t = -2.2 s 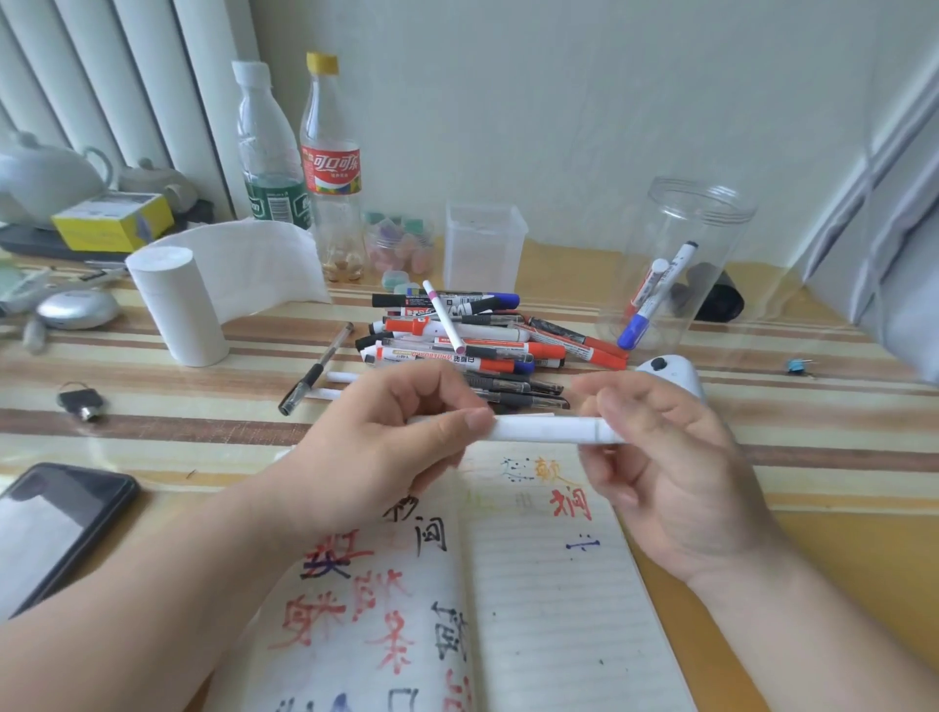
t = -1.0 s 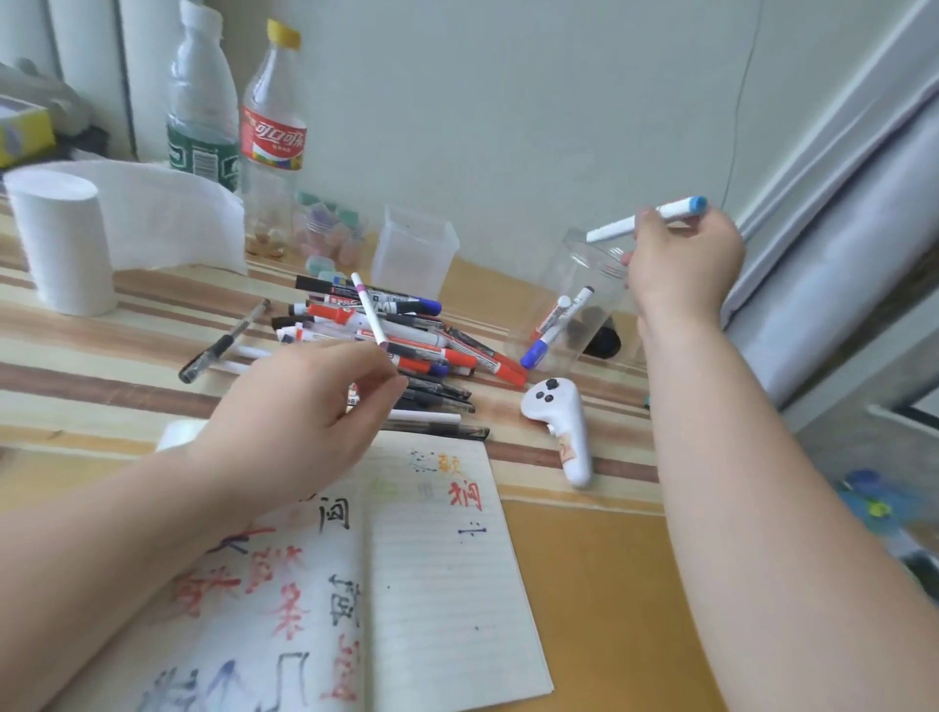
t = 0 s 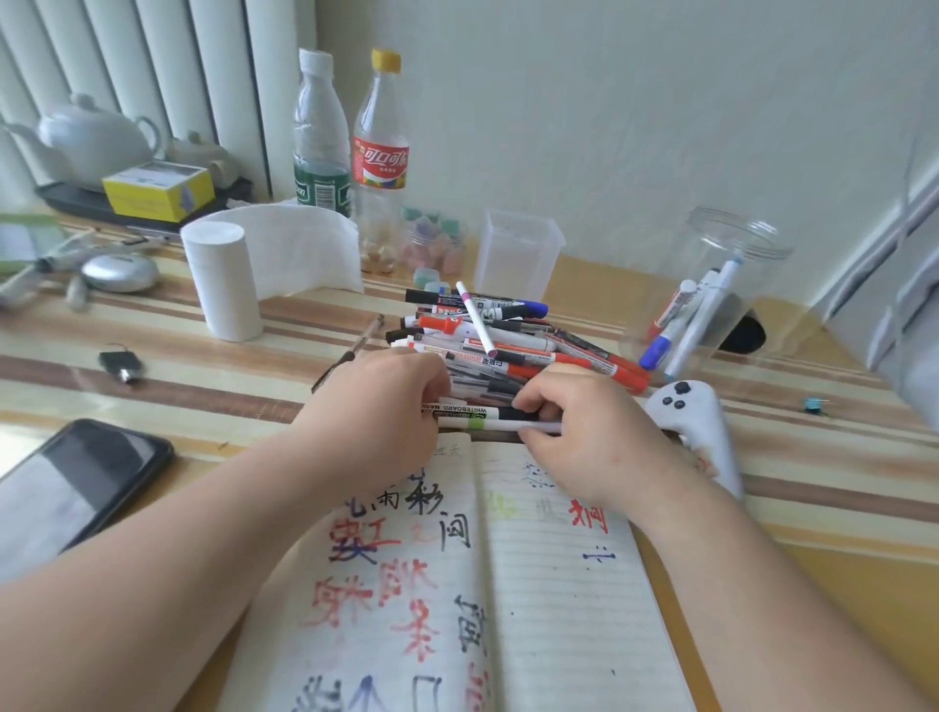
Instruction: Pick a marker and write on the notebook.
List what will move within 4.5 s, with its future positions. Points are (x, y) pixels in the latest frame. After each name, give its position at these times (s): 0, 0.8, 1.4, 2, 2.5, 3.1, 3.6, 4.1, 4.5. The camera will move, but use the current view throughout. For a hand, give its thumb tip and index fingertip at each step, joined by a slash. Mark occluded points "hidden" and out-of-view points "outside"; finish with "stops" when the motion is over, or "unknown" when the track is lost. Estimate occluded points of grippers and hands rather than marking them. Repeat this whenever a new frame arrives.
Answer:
black-capped whiteboard marker: (477, 413) (578, 377) (587, 425) (601, 484) (590, 479) (593, 470) (584, 485) (586, 490) (589, 477)
left hand: (414, 405)/(450, 386) (516, 422)/(523, 385) (552, 435)/(538, 445) (524, 401)/(555, 427) (524, 399)/(546, 451) (527, 397)/(557, 452) (530, 399)/(553, 444) (529, 399)/(555, 411) (534, 415)/(574, 431)
right hand: (527, 422)/(511, 412) (520, 401)/(526, 394) (538, 411)/(562, 422) (562, 502)/(547, 508) (531, 512)/(538, 513) (531, 505)/(551, 511) (515, 526)/(532, 524) (518, 530)/(540, 533) (529, 514)/(546, 522)

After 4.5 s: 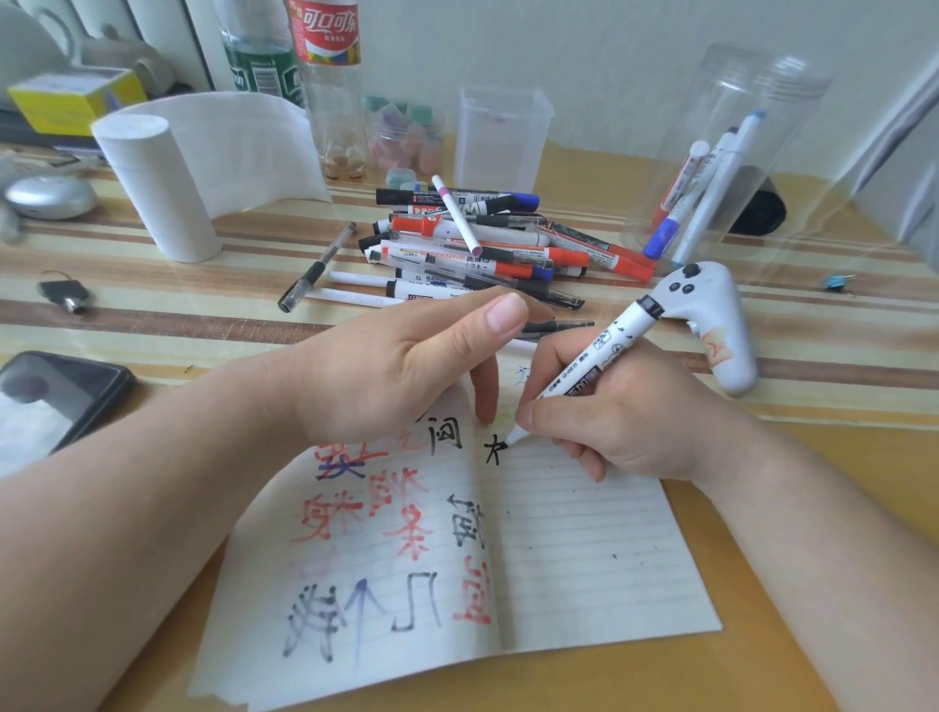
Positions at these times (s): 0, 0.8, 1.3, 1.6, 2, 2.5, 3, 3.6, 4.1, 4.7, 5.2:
black-capped whiteboard marker: (587, 366) (597, 359) (639, 365) (628, 372) (616, 379) (633, 370) (633, 374) (633, 373) (629, 379) (626, 381) (652, 366)
left hand: (513, 288)/(566, 313) (524, 292)/(578, 315) (536, 307)/(590, 310) (525, 302)/(587, 304) (528, 303)/(584, 321) (533, 302)/(573, 334) (533, 306)/(570, 334) (533, 306)/(572, 341) (536, 303)/(562, 356) stops
right hand: (522, 410)/(541, 416) (534, 408)/(549, 411) (569, 412)/(565, 398) (565, 413)/(574, 411) (554, 417)/(564, 411) (568, 409)/(580, 411) (574, 428)/(579, 428) (567, 422)/(573, 419) (551, 430)/(569, 424) (561, 435)/(566, 428) (588, 411)/(594, 409)

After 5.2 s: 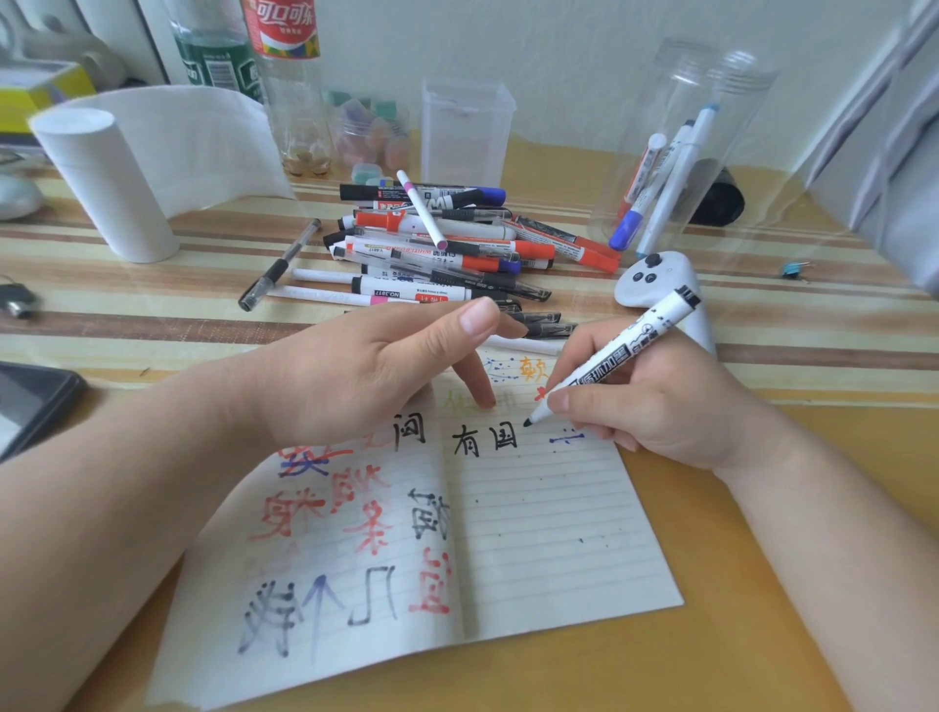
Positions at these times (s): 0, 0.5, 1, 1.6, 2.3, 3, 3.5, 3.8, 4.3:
black-capped whiteboard marker: (616, 354) (625, 346) (637, 332) (596, 340) (656, 289) (690, 141) (658, 158) stops
left hand: (490, 296)/(529, 340) (480, 299)/(528, 301) (460, 356)/(531, 251) (509, 366)/(495, 339) (473, 299)/(495, 215) (507, 312)/(468, 246) (398, 224)/(395, 224) (373, 226)/(388, 211) (364, 232)/(382, 216)
right hand: (551, 399)/(559, 397) (558, 388)/(564, 383) (598, 323)/(580, 314) (559, 346)/(544, 325) (641, 271)/(620, 258) (703, 134)/(715, 100) outside (501, 256)/(490, 259) (486, 267)/(461, 252)

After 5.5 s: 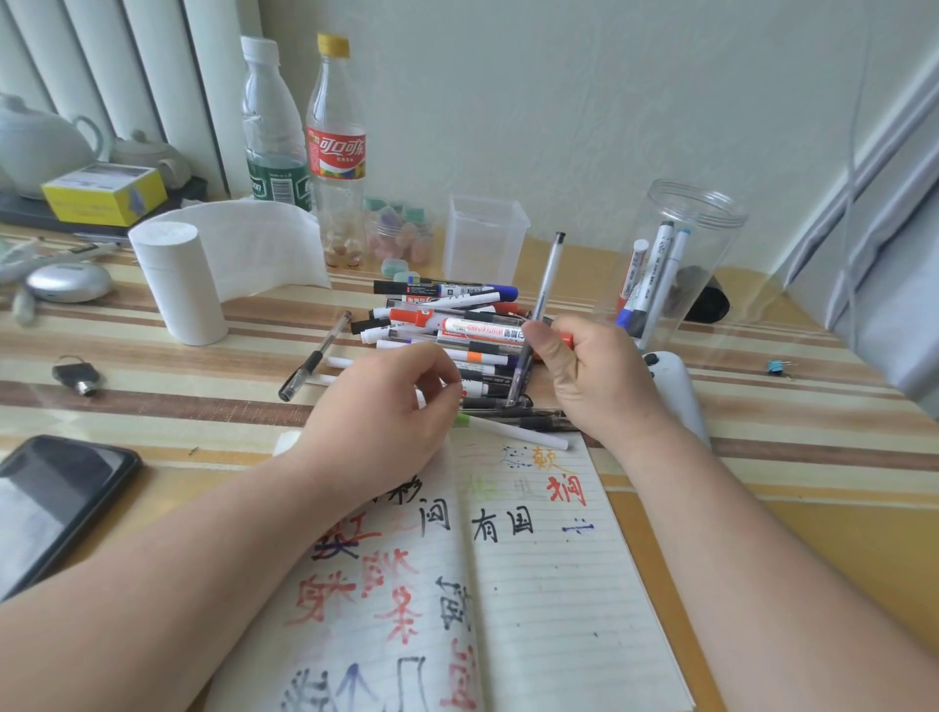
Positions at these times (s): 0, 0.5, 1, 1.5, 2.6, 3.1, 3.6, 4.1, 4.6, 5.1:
red-capped whiteboard marker: (502, 333) (476, 320) (507, 340) (529, 346) (634, 452) (618, 463) (628, 454) (629, 460) (621, 474) (640, 444)
clear black gel pen: (537, 316) (475, 433) (475, 433) (475, 433) hidden hidden hidden hidden hidden hidden
left hand: (453, 384)/(458, 388) (495, 381)/(482, 393) (481, 377)/(480, 400) (503, 380)/(512, 401) (503, 466)/(558, 384) (501, 465)/(555, 390) (499, 466)/(556, 391) (499, 468)/(551, 395) (506, 472)/(554, 404) (505, 481)/(544, 420)
right hand: (533, 314)/(566, 366) (524, 344)/(531, 340) (509, 360)/(509, 343) (502, 341)/(501, 359) (587, 484)/(595, 483) (574, 494)/(585, 496) (563, 480)/(592, 485) (579, 490)/(589, 494) (576, 506)/(583, 506) (588, 462)/(590, 456)

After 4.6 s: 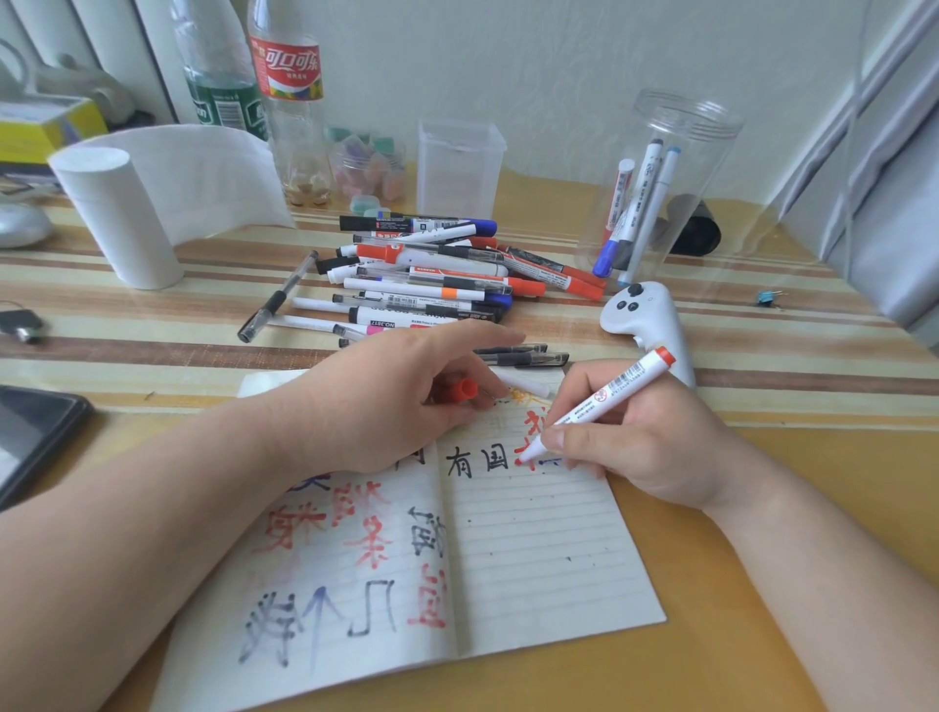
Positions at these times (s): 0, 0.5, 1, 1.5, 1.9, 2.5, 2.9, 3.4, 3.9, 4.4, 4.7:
red-capped whiteboard marker: (600, 404) (619, 372) (625, 366) (592, 378) (578, 360) (528, 380) (547, 383) (578, 338) (722, 113) (650, 186) (650, 186)
clear black gel pen: hidden hidden hidden hidden hidden hidden (467, 384) (441, 361) (433, 325) (448, 315) (444, 319)
left hand: (480, 405)/(528, 333) (478, 414)/(518, 350) (517, 392)/(524, 318) (508, 406)/(532, 308) (514, 423)/(522, 325) (502, 441)/(491, 433) (487, 397)/(483, 391) (444, 356)/(463, 340) (444, 334)/(446, 314) (432, 349)/(447, 331) (424, 326)/(434, 322)
right hand: (550, 434)/(558, 434) (563, 389)/(564, 382) (581, 375)/(583, 374) (550, 383)/(537, 380) (528, 368)/(541, 411) (488, 389)/(508, 419) (508, 389)/(513, 416) (538, 359)/(551, 342) (708, 97)/(703, 108) outside (569, 181)/(571, 177)

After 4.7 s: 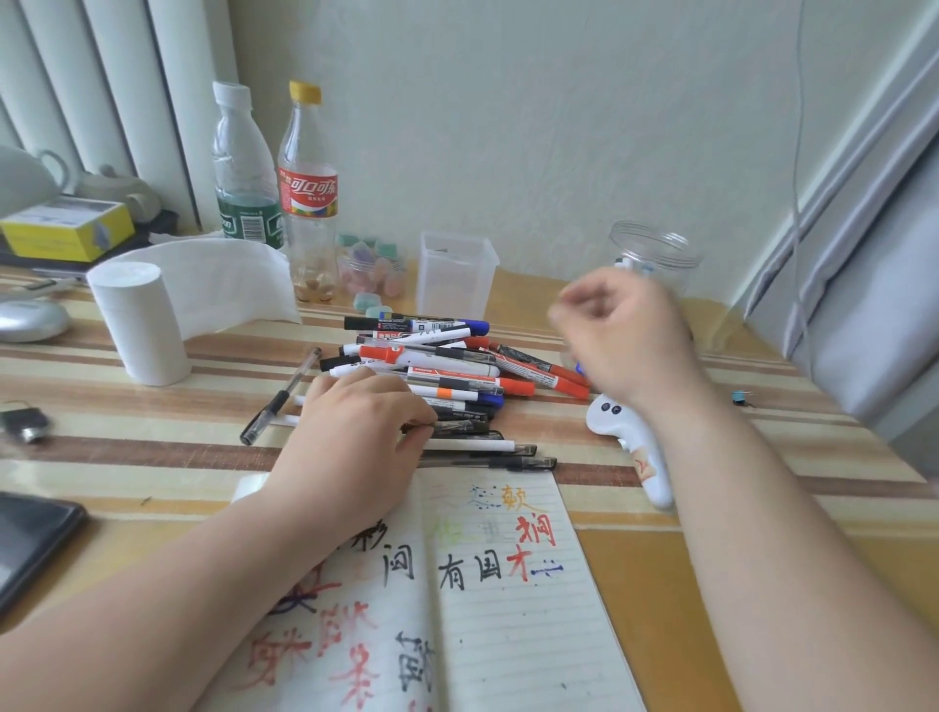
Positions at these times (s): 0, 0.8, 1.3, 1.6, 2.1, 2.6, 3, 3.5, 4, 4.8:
thick blue-capped marker with yellowish label: (442, 393) (432, 394) (426, 395) (453, 376) (485, 335) (467, 388) (506, 392) (629, 472) (626, 500) (624, 497)
left hand: (420, 429)/(430, 426) (393, 416)/(390, 353) (398, 414)/(381, 344) (401, 398)/(385, 332) (424, 391)/(401, 364) (452, 425)/(451, 415) (490, 427)/(496, 429) (435, 486)/(496, 444) (457, 508)/(514, 473) (468, 518)/(509, 484)
right hand: (554, 306)/(556, 304) (504, 410)/(486, 380) (485, 410)/(481, 378) (498, 386)/(510, 364) (534, 338)/(545, 345) (466, 417)/(474, 416) (472, 375)/(494, 400) (609, 478)/(593, 467) (577, 522)/(578, 521) (576, 517)/(587, 525)

